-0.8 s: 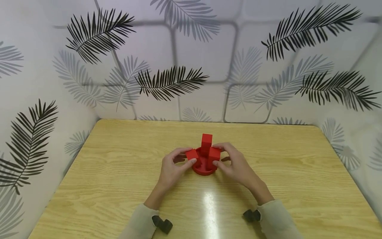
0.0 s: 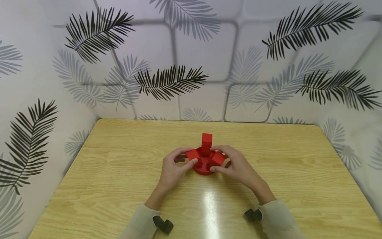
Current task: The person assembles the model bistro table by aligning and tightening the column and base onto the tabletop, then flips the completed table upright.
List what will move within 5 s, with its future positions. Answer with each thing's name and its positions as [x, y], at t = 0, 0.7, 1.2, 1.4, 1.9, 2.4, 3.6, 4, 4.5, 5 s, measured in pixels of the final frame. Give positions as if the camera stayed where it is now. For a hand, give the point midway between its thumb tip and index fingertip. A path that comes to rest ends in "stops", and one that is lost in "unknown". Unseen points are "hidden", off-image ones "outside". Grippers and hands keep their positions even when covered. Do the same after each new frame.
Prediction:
red round model table: [204, 161] [204, 160] [204, 160] [205, 160] [204, 160] [205, 160] [206, 144] [206, 144] [207, 147] [208, 151]
red block table leg: [217, 160] [216, 158] [215, 159] [216, 159] [216, 158] [216, 158] [218, 135] [217, 131] [219, 131] hidden
left hand: [196, 152] [195, 152] [196, 152] [196, 154] [197, 155] [197, 157] [195, 143] [196, 144] [195, 144] [198, 147]
right hand: [211, 156] [213, 155] [213, 155] [215, 156] [214, 157] [214, 157] [218, 145] [219, 142] [220, 143] [220, 147]

